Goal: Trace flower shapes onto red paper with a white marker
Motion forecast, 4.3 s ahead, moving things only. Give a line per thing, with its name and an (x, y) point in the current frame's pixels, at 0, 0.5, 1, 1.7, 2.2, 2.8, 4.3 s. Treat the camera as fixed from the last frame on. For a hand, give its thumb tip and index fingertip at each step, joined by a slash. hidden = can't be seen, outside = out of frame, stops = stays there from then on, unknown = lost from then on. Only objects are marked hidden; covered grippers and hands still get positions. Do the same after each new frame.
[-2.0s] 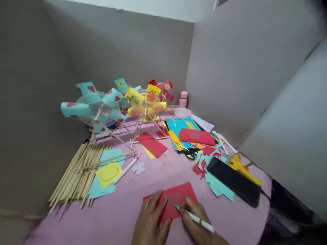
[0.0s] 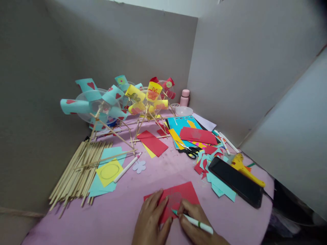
white marker with green tip: (193, 221) (195, 221) (196, 219) (198, 216) (196, 218) (198, 216) (199, 220)
right hand: (181, 217)/(182, 220) (183, 216)/(184, 219) (183, 214)/(184, 218) (184, 207)/(185, 213) (182, 208)/(183, 213) (185, 206)/(186, 212) (187, 215)/(187, 218)

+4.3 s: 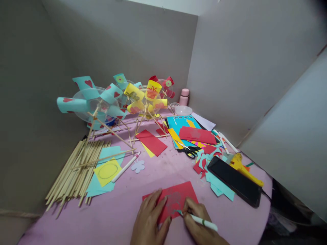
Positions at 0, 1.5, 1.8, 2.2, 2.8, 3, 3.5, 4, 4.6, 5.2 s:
right hand: (186, 214)/(185, 218) (185, 209)/(186, 214) (187, 211)/(187, 216) (185, 211)/(187, 217) (181, 211)/(181, 215) (180, 212)/(180, 216) (181, 216)/(181, 218) (183, 210)/(185, 216) stops

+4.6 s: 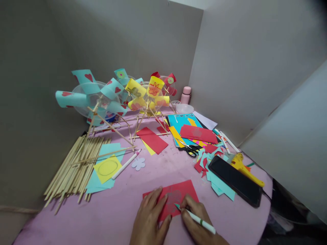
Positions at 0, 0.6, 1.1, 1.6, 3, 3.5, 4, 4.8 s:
white marker with green tip: (196, 218) (198, 219) (198, 220) (196, 220) (198, 219) (200, 220) (197, 220) (206, 208)
right hand: (182, 209)/(184, 214) (184, 210)/(185, 214) (185, 212)/(186, 216) (182, 209)/(183, 214) (184, 212)/(186, 216) (184, 211)/(187, 216) (184, 213)/(185, 217) (190, 199)/(192, 204)

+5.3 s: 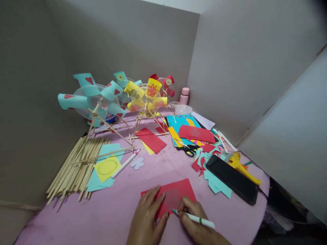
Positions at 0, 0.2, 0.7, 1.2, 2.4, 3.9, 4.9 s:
white marker with green tip: (194, 218) (193, 218) (191, 220) (192, 220) (195, 215) (200, 213) (195, 210)
right hand: (182, 215)/(181, 218) (181, 215)/(180, 217) (179, 216)/(179, 219) (179, 215)/(179, 219) (182, 209)/(183, 214) (186, 205)/(187, 209) (183, 200)/(183, 206)

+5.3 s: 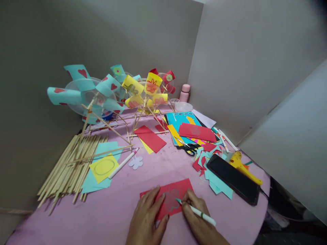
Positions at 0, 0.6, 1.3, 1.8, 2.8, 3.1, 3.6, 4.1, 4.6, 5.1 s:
white marker with green tip: (197, 212) (198, 211) (198, 210) (190, 221) (187, 222) (188, 223) (190, 224) (192, 223) (193, 220) (186, 211)
right hand: (184, 201)/(184, 209) (185, 201)/(185, 208) (185, 199)/(186, 205) (176, 211)/(175, 215) (174, 213)/(173, 217) (175, 215)/(175, 218) (176, 218)/(177, 221) (179, 217)/(180, 220) (178, 211)/(179, 217) (172, 202)/(172, 205)

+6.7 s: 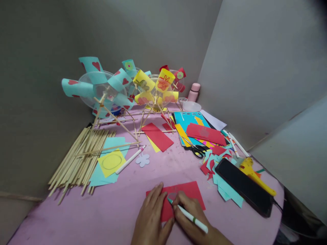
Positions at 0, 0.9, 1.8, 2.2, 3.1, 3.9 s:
white marker with green tip: (188, 215) (194, 218) (208, 205) (209, 210) (200, 207) (203, 208)
right hand: (176, 207)/(174, 211) (180, 212)/(180, 214) (192, 195)/(193, 199) (193, 202)/(195, 208) (186, 196)/(185, 200) (188, 197)/(188, 202)

